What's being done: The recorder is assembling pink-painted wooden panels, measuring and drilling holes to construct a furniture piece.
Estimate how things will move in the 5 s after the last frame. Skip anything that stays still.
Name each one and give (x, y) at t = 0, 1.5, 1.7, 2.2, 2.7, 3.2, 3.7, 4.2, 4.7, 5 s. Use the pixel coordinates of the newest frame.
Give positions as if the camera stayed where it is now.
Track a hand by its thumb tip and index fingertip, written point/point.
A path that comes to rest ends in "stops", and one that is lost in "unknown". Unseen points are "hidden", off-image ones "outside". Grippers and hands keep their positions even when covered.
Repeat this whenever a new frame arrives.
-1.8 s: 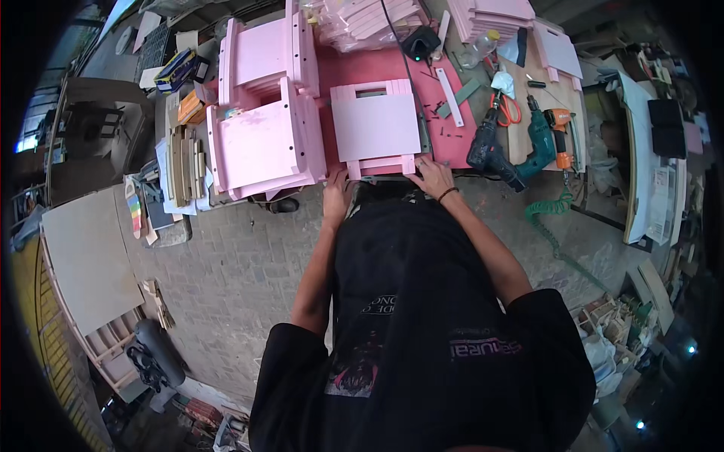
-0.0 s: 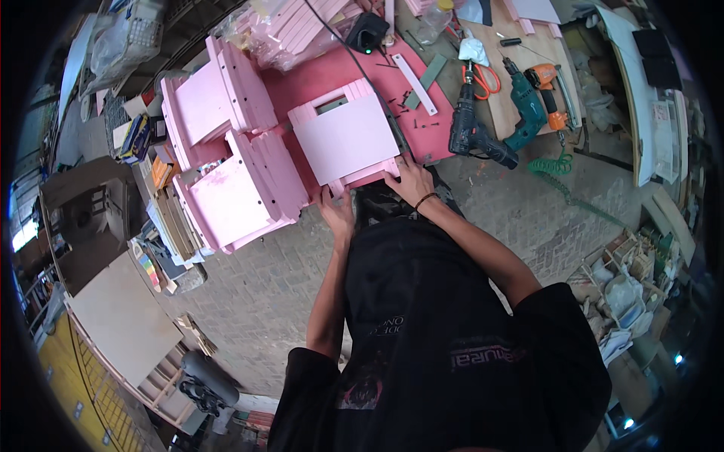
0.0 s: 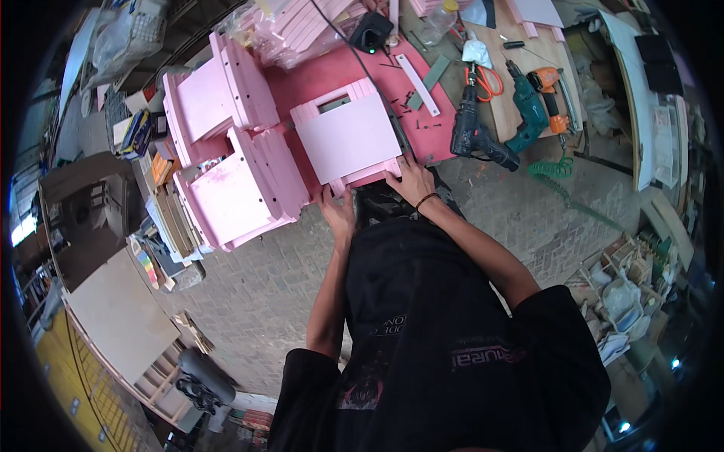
left hand: (349, 186)/(329, 182) (355, 199)/(321, 177) (345, 192)/(323, 176) (350, 193)/(337, 177) (351, 192)/(336, 179) (351, 194)/(340, 184) (358, 194)/(338, 186) (355, 190)/(334, 185) (346, 192)/(332, 189) (347, 191)/(334, 189)
right hand: (388, 172)/(400, 161) (398, 181)/(408, 160) (397, 174)/(406, 155) (332, 108)/(331, 100) (314, 105)/(313, 92) (313, 108)/(313, 95) (349, 106)/(352, 87) (388, 176)/(406, 166) (391, 174)/(409, 167) (394, 176)/(410, 166)

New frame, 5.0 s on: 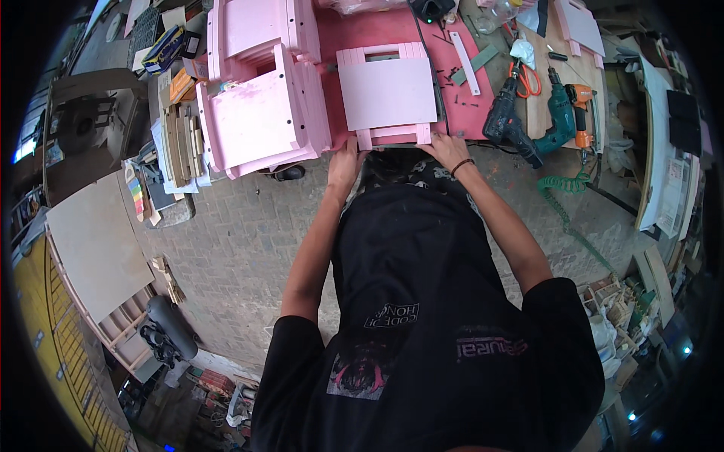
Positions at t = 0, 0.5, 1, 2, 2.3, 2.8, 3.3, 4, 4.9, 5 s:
left hand: (368, 150)/(354, 145) (366, 149)/(356, 128) (364, 152)/(363, 131) (363, 151)/(354, 138) (364, 151)/(356, 139) stops
right hand: (418, 146)/(435, 142) (420, 145)/(434, 141) (420, 146)/(433, 139) (421, 147)/(433, 139) (420, 147)/(433, 139) (421, 147)/(433, 141) (431, 137)/(439, 135) (351, 47)/(354, 45) stops

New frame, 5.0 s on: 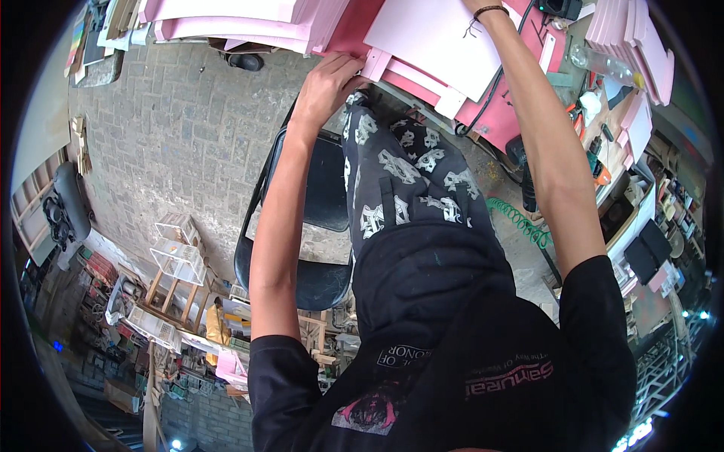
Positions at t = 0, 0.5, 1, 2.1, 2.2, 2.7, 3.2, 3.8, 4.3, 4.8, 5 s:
left hand: (364, 79)/(363, 63) (366, 85)/(346, 59) (430, 114)/(430, 94) (432, 109)/(434, 93) (431, 108)/(434, 94) (430, 109)/(432, 93) (430, 108)/(433, 94) (429, 107)/(434, 93) (443, 109)/(429, 93) (449, 106)/(439, 108) (442, 105)/(436, 106)
right hand: outside outside outside (509, 3)/outside (509, 3)/(507, 1) (509, 4)/(508, 1) (510, 3)/(509, 1) (512, 5)/(509, 2) (503, 2)/(501, 5) (499, 0)/outside outside

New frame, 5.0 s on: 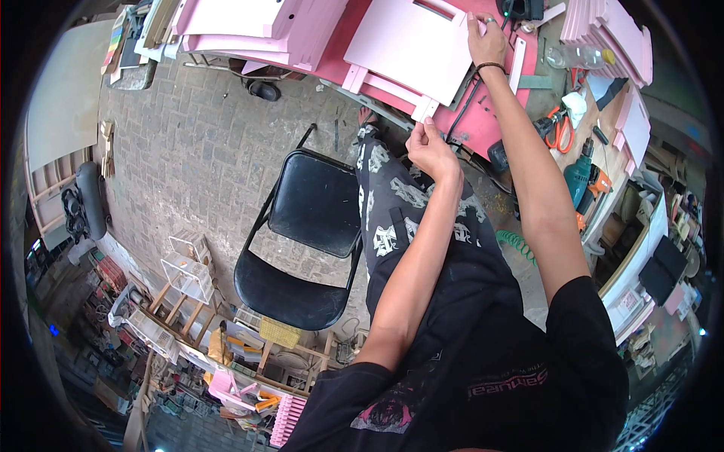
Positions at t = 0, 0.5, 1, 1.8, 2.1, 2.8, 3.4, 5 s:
left hand: (426, 119)/(422, 123) (430, 121)/(423, 125) (431, 119)/(421, 125) (437, 126)/(432, 129) (441, 125)/(435, 128) (432, 124)/(417, 111) (373, 100)/(351, 96) (368, 93)/(351, 76)
right hand: (469, 13)/(476, 16) (473, 14)/(478, 17) (475, 14)/(478, 16) (371, 4)/outside (377, 1)/outside (382, 5)/outside (469, 154)/(471, 152) (411, 114)/(430, 126)

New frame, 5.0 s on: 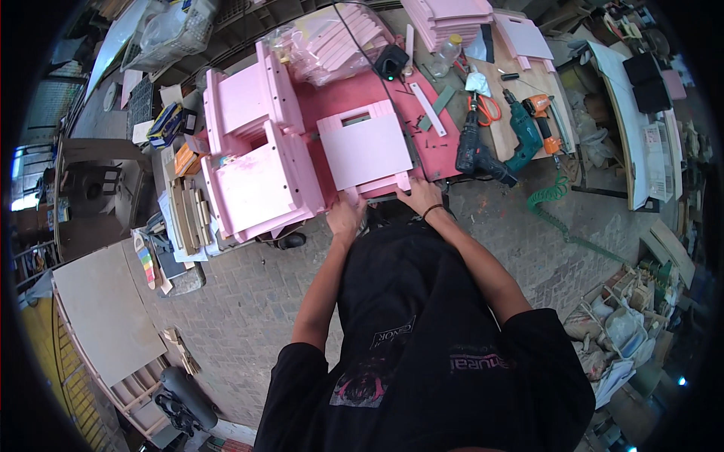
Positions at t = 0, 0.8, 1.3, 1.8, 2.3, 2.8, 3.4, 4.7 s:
narrow pink wooden strip with two holes: (428, 108) (423, 108) (378, 190) (372, 187) (373, 189) (376, 188) (371, 192) (378, 188)
flat grey-green spacer strip: (437, 108) (437, 108) (437, 108) (437, 108) (437, 108) (438, 119) (360, 182) (375, 180)
left hand: (362, 198)/(343, 195) (356, 204)/(338, 207) (363, 203)/(347, 209) (363, 201)/(343, 199) (359, 204)/(341, 202) (377, 189)/(382, 193) stops
right hand: (396, 189)/(413, 185) (428, 134)/(437, 127) (410, 191)/(403, 180) (404, 185)/(398, 174) (420, 166)/(415, 153) (451, 112)/(442, 107) (382, 179)/(378, 176) (418, 177)/(413, 168)

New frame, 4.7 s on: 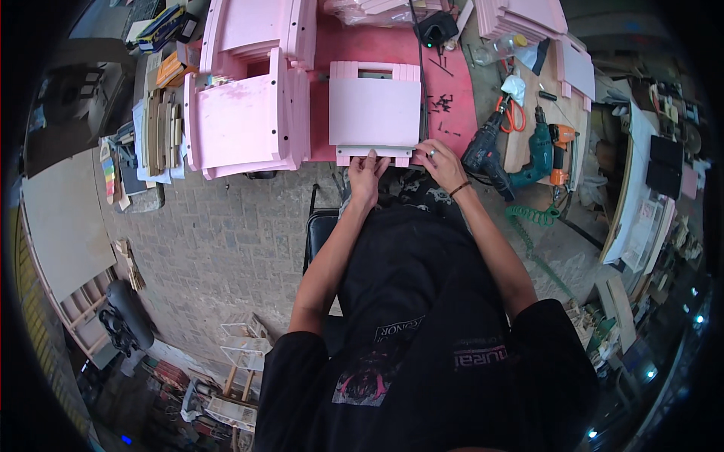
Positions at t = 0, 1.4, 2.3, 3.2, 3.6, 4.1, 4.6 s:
left hand: (372, 150)/(375, 151) (368, 149)/(372, 156) (355, 162)/(337, 163) (341, 162)/(323, 166) (346, 159)/(324, 161) (347, 168)/(331, 166) (359, 177)/(349, 179)
right hand: (421, 156)/(420, 146) (416, 151)/(415, 146) (425, 158)/(425, 142) (521, 172)/(541, 166) (520, 166)/(537, 177) (462, 139)/(462, 130) (457, 135)/(456, 128)

